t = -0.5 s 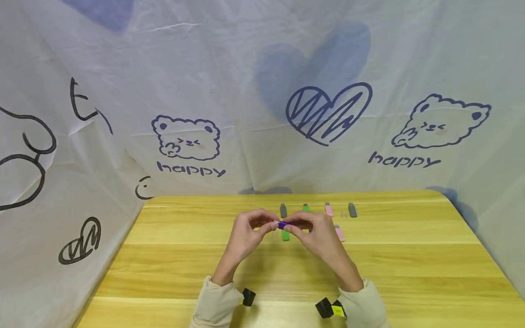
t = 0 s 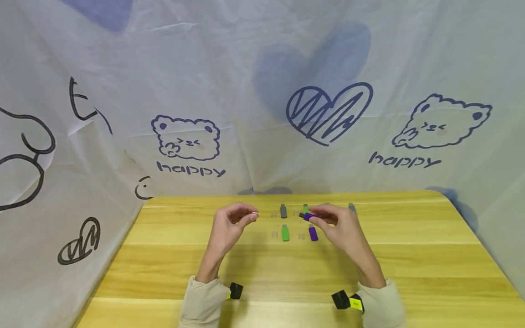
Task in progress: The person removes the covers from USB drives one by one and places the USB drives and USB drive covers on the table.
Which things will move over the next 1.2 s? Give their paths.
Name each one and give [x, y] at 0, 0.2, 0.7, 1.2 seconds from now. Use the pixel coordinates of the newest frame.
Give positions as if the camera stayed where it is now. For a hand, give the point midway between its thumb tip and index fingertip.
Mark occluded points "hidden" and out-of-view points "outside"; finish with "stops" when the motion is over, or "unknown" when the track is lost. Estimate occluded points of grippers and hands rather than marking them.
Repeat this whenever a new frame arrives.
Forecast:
purple USB drive: [308, 217] [330, 210] [361, 227] [364, 234]
clear plastic USB cover: [256, 214] [259, 215] [290, 229] [335, 227]
left hand: [256, 212] [259, 213] [288, 226] [327, 224]
right hand: [307, 212] [326, 208] [355, 219] [357, 227]

